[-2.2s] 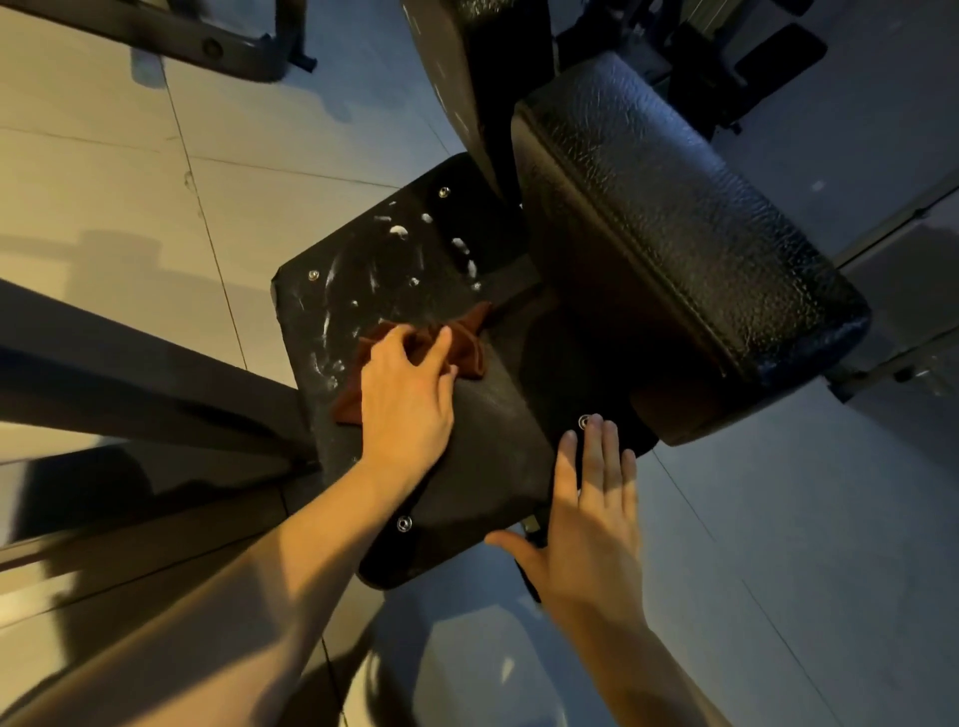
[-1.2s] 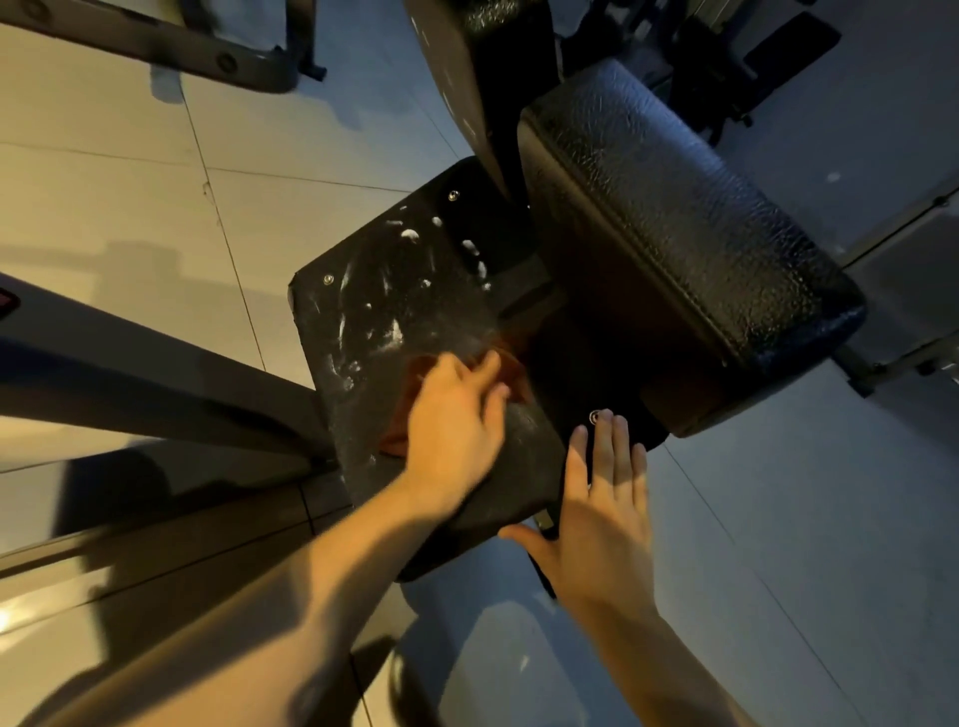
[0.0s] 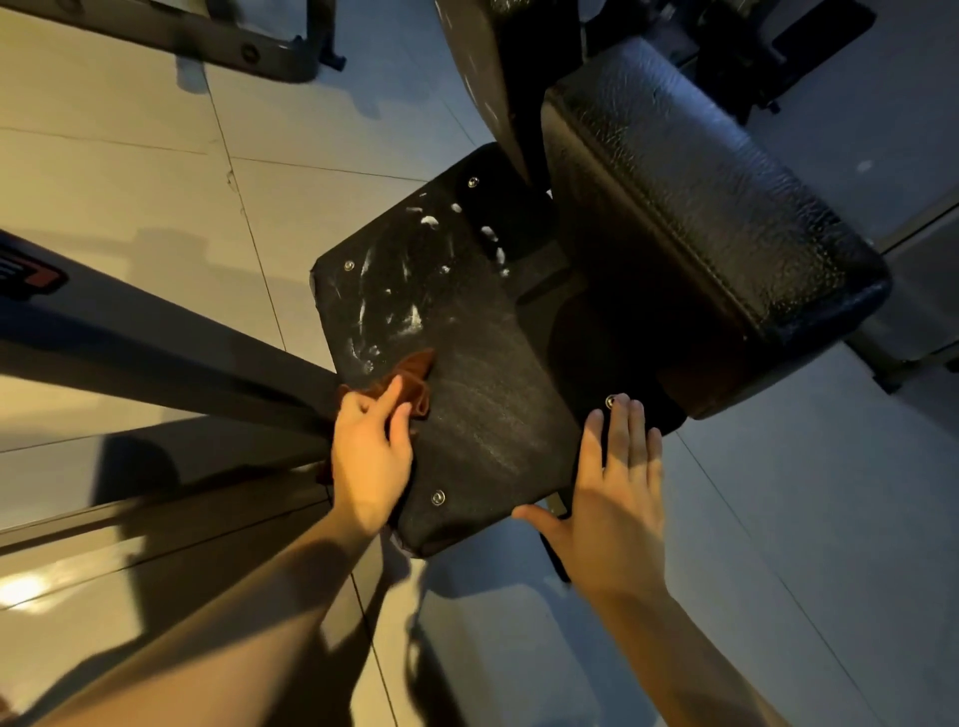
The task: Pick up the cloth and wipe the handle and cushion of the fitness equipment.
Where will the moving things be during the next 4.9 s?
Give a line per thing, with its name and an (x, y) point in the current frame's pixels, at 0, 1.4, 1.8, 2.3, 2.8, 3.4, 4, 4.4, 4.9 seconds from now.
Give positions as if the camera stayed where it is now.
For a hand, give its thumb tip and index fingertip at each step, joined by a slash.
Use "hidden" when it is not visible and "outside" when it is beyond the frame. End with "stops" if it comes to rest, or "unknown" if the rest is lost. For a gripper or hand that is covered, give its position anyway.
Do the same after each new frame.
reddish-brown cloth: (399, 390) (416, 430) (415, 406) (453, 429) (462, 447) (480, 444) (506, 436) (475, 403) (479, 400)
left hand: (403, 405)/(397, 376) (422, 447)/(415, 427) (428, 419)/(416, 393) (490, 432)/(487, 400) (498, 455)/(496, 422) (470, 393)/(515, 394) (485, 392)/(509, 367) (466, 408)/(439, 327) (512, 439)/(495, 384)
right hand: (516, 501)/(598, 412) (521, 507)/(604, 414) (518, 511)/(602, 413) (513, 505)/(602, 414) (512, 504)/(601, 411) (519, 465)/(532, 408) (523, 420)/(531, 417) (556, 404)/(555, 375) (550, 462)/(547, 443)

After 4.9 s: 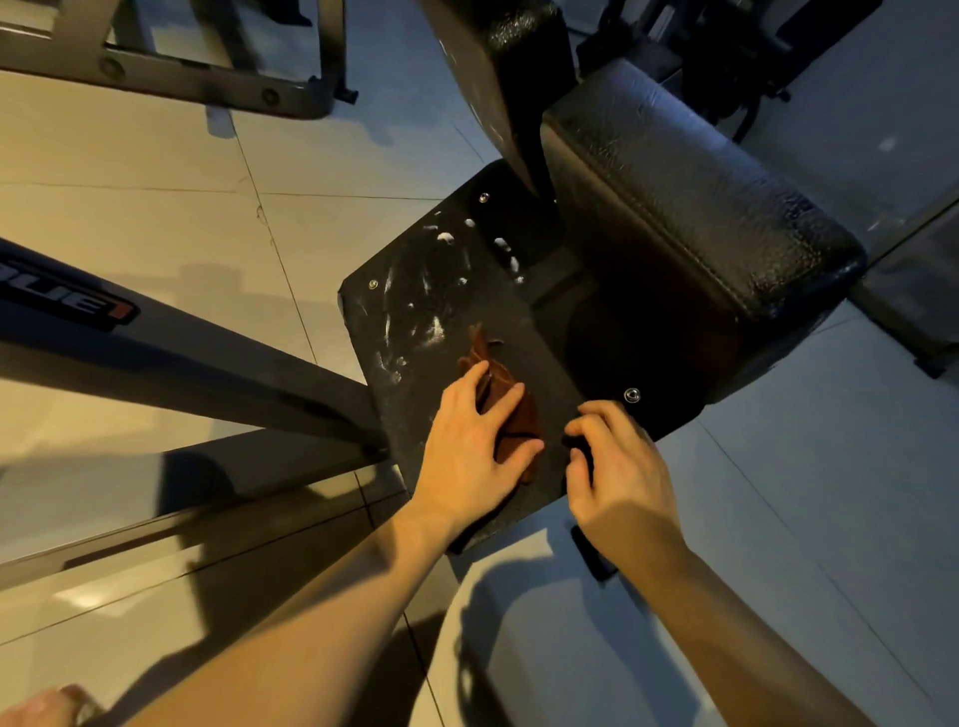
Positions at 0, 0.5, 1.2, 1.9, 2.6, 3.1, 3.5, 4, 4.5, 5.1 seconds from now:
reddish-brown cloth: (502, 402) (506, 415) (533, 340) (533, 343) (535, 382) (432, 513) (466, 542) (608, 548) (684, 625) (618, 591)
left hand: (536, 437)/(516, 386) (515, 436)/(514, 397) (547, 358)/(511, 309) (575, 355)/(530, 302) (555, 401)/(536, 358) (451, 513)/(418, 488) (497, 501)/(471, 492) (589, 487)/(582, 507) (763, 574)/(726, 536) (677, 483)/(645, 474)
right hand: (574, 457)/(570, 439) (576, 464)/(573, 443) (552, 485)/(603, 413) (548, 482)/(600, 411) (550, 482)/(596, 411) (547, 476)/(592, 404) (547, 489)/(539, 495) (667, 512)/(653, 488) (778, 480)/(707, 458) (699, 499)/(670, 475)

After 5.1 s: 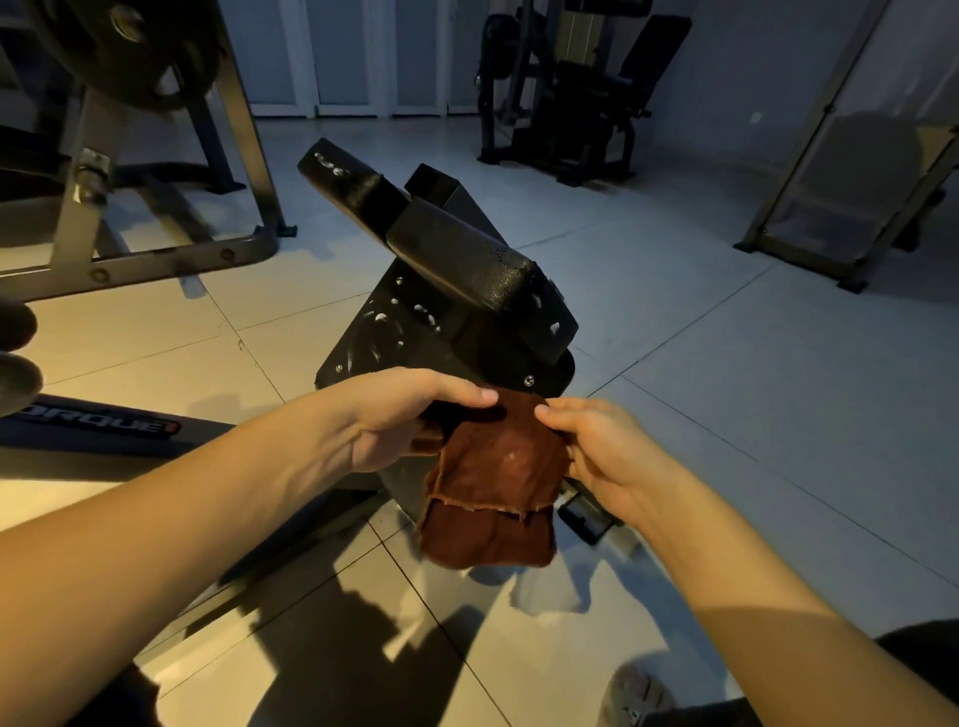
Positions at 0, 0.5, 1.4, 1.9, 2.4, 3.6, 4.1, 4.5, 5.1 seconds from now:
reddish-brown cloth: (496, 480) (509, 462) (557, 444) (581, 442) (561, 371) (545, 362) (534, 351) (550, 364) (524, 351)
left hand: (489, 403)/(491, 410) (494, 450)/(483, 381) (512, 422)/(511, 421) (510, 379)/(500, 381) (509, 317)/(490, 248) stops
right hand: (532, 416)/(517, 410) (551, 423)/(543, 392) (573, 411)/(559, 409) (609, 398)/(608, 402) (590, 318)/(571, 335) (567, 323)/(572, 319) (562, 315)/(568, 311) (572, 330)/(577, 327) (551, 312)/(556, 309)

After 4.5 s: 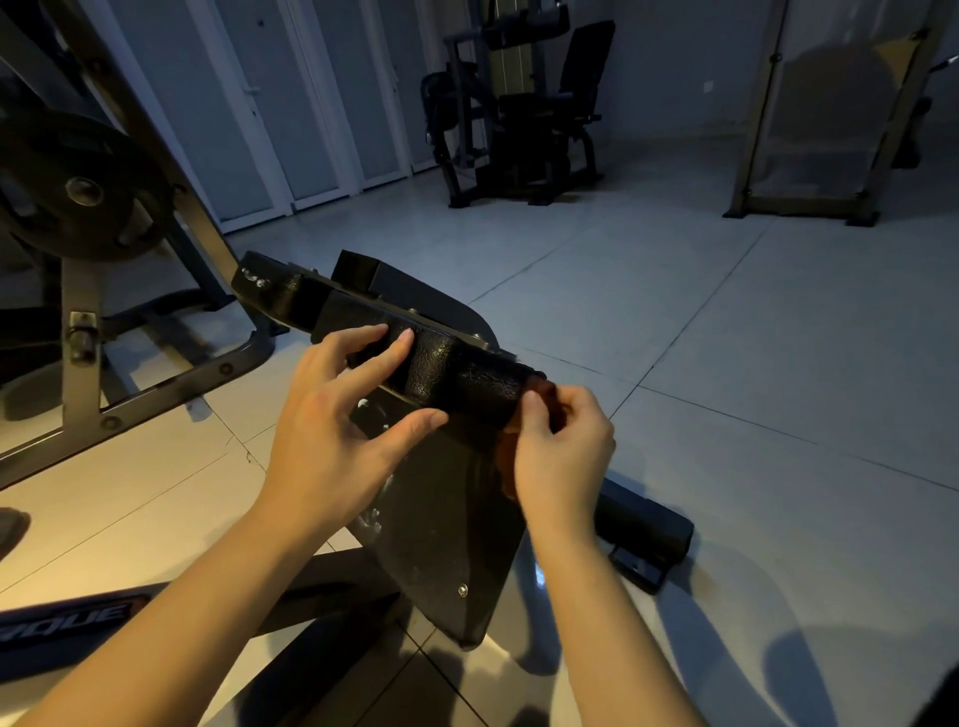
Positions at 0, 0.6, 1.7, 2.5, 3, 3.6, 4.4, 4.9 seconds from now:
reddish-brown cloth: (517, 435) (474, 436) (489, 435) (508, 429) (460, 440) (518, 442) (509, 439) (523, 448)
right hand: (532, 389)/(536, 384) (494, 383)/(498, 377) (513, 395)/(513, 389) (525, 393)/(524, 389) (483, 378)/(484, 372) (537, 391)/(534, 386) (534, 387)/(530, 386) (541, 406)/(538, 401)

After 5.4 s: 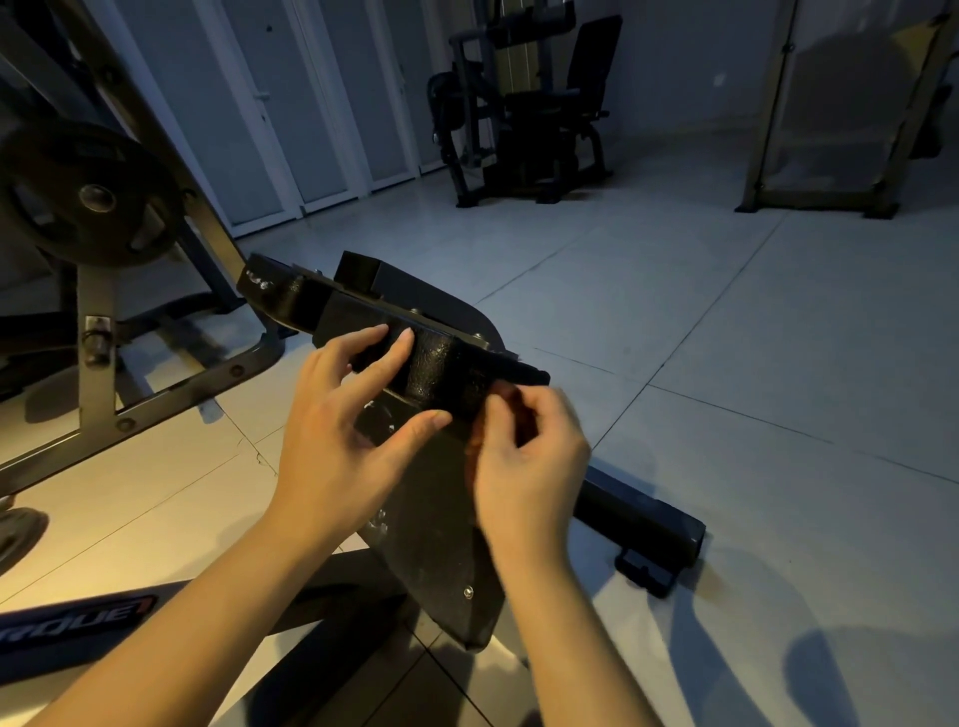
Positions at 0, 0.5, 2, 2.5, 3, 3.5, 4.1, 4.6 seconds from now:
reddish-brown cloth: (479, 439) (458, 442) (468, 438) (502, 441) (522, 485) (536, 409) (519, 403) (555, 407)
right hand: (503, 395)/(504, 389) (481, 377)/(483, 372) (497, 388)/(497, 379) (531, 386)/(527, 383) (555, 433)/(547, 438) (569, 371)/(563, 367) (544, 376)/(542, 364) (577, 369)/(584, 363)

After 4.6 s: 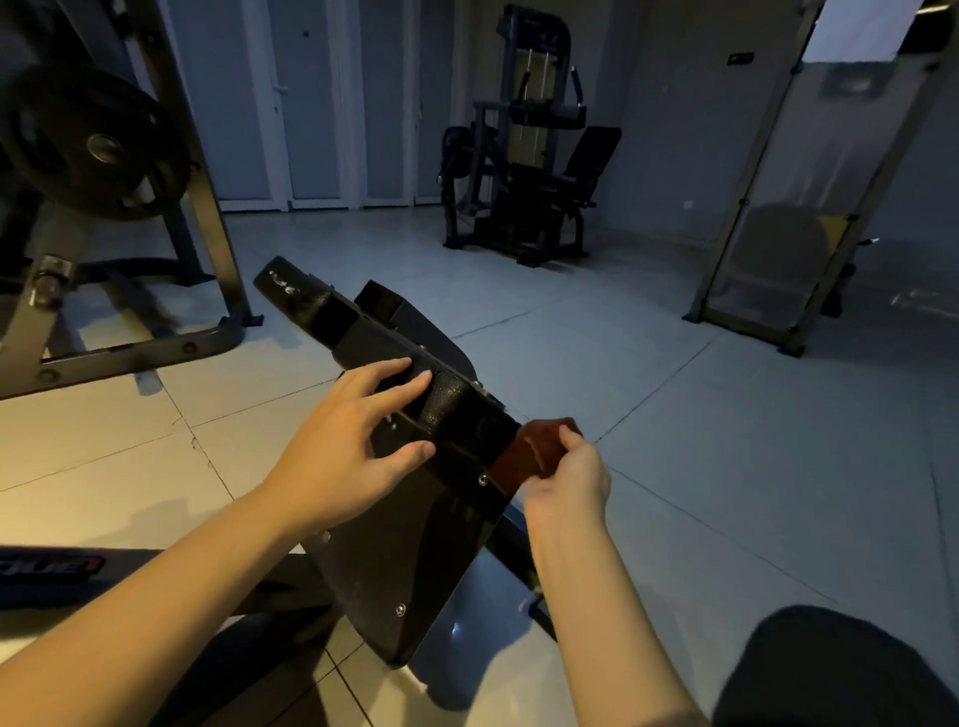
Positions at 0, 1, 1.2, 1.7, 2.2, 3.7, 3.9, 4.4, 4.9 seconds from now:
reddish-brown cloth: (530, 454) (467, 446) (493, 482) (608, 414) (652, 364) (567, 282) (538, 281) (510, 277) (473, 245)
left hand: (434, 439)/(430, 364) (416, 391)/(437, 365) (406, 388)/(436, 364) (622, 378)/(583, 356) (671, 323)/(648, 321) (591, 270)/(569, 282) (545, 277)/(548, 276) (503, 245)/(500, 252) (490, 216)/(489, 229)
right hand: (554, 428)/(560, 425) (458, 410)/(451, 396) (486, 417)/(489, 409) (593, 366)/(586, 369) (626, 313)/(613, 325) (540, 260)/(527, 272) (522, 252)/(505, 266) (495, 238)/(483, 252) (448, 210)/(439, 223)

